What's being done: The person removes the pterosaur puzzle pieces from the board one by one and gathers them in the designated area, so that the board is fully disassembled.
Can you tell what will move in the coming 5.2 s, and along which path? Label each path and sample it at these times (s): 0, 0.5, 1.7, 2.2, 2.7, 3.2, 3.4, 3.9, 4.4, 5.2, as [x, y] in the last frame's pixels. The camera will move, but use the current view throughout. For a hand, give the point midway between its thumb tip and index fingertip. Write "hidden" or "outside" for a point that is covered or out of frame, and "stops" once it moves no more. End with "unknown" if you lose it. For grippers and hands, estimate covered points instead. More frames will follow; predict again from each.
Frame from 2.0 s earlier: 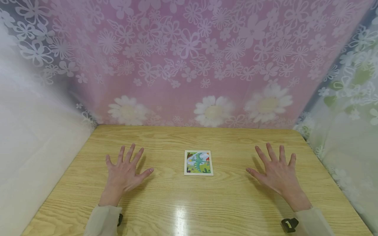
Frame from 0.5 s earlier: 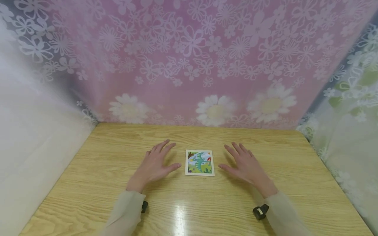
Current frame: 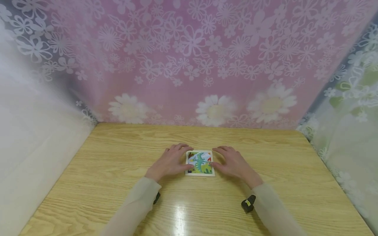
pale blue and white corner puzzle piece: [207, 155] [207, 155] [206, 154] [206, 154] [206, 154] [206, 155] [206, 155] [206, 155] [213, 152] [226, 152]
left hand: [198, 157] [200, 160] [200, 161] [204, 158] [205, 157] [206, 158] [207, 158] [206, 158] [206, 159] [206, 166]
right hand: [216, 156] [212, 155] [210, 154] [209, 155] [210, 154] [210, 154] [210, 154] [211, 152] [218, 149] [231, 149]

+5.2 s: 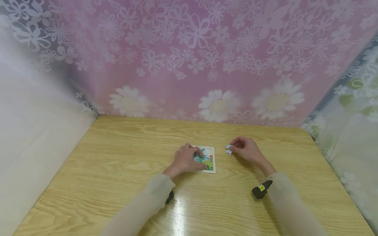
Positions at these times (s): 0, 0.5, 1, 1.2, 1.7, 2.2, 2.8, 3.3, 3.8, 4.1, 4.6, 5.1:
teal puzzle piece with red patch: [209, 159] [209, 159] [209, 159] [209, 159] [209, 159] [208, 158] [208, 158] [208, 157] [209, 157] [214, 157] [228, 154] [238, 151]
right hand: [234, 147] [234, 147] [228, 148] [223, 152] [216, 158] [215, 158] [215, 158] [214, 156] [216, 155] [221, 154] [234, 151] [245, 149]

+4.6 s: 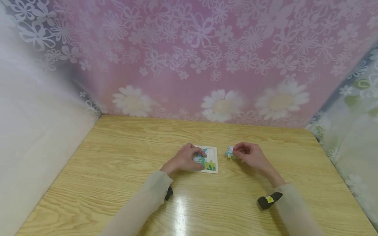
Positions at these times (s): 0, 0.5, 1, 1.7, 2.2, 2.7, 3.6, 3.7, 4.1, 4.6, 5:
teal puzzle piece with red patch: [231, 155] [241, 152] stops
green corner puzzle piece: [211, 167] [211, 167] [211, 167] [211, 167] [211, 167] [211, 167] [210, 165] [210, 165] [210, 165] [217, 161] [232, 155]
right hand: [237, 152] [247, 149] [250, 147] [248, 147] [234, 154] [223, 161] [215, 164] [215, 164] [215, 163] [222, 158] [235, 151]

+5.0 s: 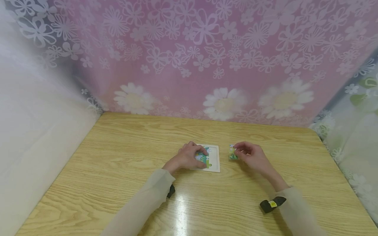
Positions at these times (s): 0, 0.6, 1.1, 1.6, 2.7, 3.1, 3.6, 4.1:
green corner puzzle piece: [234, 155] [252, 152] [260, 151] stops
left hand: [211, 161] [210, 161] [211, 161] [211, 161] [206, 151] stops
right hand: [238, 150] [257, 146] [264, 145] [262, 145] [245, 145] [225, 149] [216, 150] [215, 151]

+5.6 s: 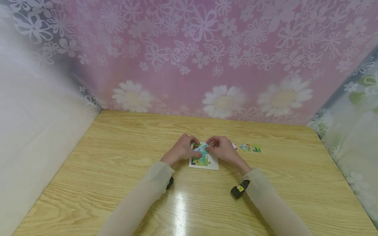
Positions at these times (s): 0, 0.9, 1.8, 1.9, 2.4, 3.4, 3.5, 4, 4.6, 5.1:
light blue puzzle piece with wing tip: [204, 147] [204, 146] [204, 146] [204, 146] [204, 147] [223, 151] [225, 153] [232, 157] [233, 156] hidden
left hand: [205, 150] [205, 150] [204, 150] [204, 150] [205, 150] [205, 151] [205, 153] [205, 156] stops
right hand: [210, 146] [210, 145] [209, 145] [209, 144] [209, 144] [229, 149] [232, 150] [238, 154] [238, 154] [230, 151]

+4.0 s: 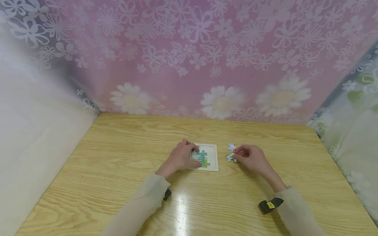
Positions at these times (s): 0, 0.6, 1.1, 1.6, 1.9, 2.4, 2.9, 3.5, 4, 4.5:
teal pterosaur body puzzle piece: [203, 157] [203, 157] [203, 157] [203, 157] [203, 157] [203, 156] [202, 156] [203, 155] [203, 154] [213, 154]
right hand: [237, 155] [237, 154] [229, 152] [213, 152] [210, 154] [209, 155] [209, 155] [209, 154] [210, 152] [219, 150]

